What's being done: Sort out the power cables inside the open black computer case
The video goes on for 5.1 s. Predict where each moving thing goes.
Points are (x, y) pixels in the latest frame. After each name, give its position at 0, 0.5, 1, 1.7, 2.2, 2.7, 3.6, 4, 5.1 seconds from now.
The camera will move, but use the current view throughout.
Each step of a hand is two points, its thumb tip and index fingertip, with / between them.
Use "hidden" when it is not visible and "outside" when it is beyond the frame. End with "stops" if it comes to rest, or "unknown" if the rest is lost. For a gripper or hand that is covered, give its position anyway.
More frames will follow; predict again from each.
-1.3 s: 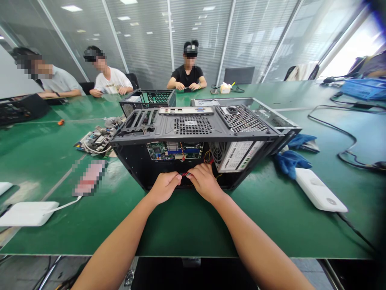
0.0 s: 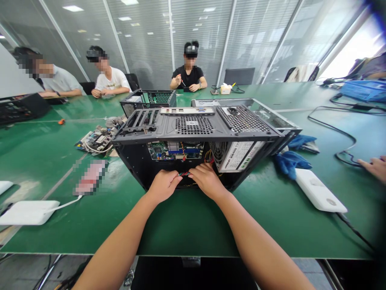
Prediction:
multicolored power cable bundle: (184, 174) (184, 173) (182, 171) (182, 170) (182, 176) (185, 178) (191, 177) stops
left hand: (181, 177)/(173, 185) (180, 176)/(180, 176) (178, 173)/(178, 172) (177, 172)/(176, 171) (179, 172)/(182, 184) (185, 178)/(186, 187) (187, 180)/(181, 189) (189, 182)/(185, 193) (186, 183)/(181, 188)
right hand: (190, 175)/(189, 175) (189, 174)/(187, 173) (187, 172)/(186, 172) (186, 170)/(185, 171) (187, 175)/(186, 175) (189, 177)/(186, 176) (196, 167)/(190, 169) (193, 168)/(191, 175) (189, 171)/(191, 177)

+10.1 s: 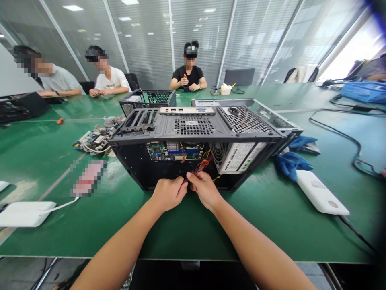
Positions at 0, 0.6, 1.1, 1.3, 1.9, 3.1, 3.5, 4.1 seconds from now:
left hand: (185, 184)/(180, 188) (185, 184)/(179, 186) (186, 185)/(181, 186) (186, 184)/(181, 187) (188, 184)/(191, 192) (192, 183)/(191, 195) (192, 184)/(189, 196) (191, 184)/(195, 188)

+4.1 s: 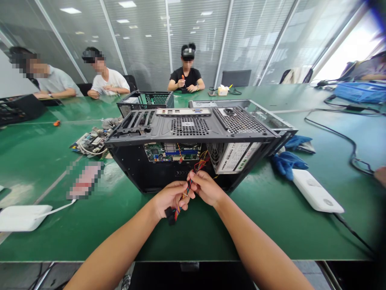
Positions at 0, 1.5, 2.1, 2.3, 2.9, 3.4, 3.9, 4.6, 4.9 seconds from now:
left hand: (188, 185)/(193, 189) (190, 185)/(190, 192) (190, 186)/(187, 194) (192, 186)/(189, 194) (191, 187)/(189, 194) (189, 183)/(187, 190) stops

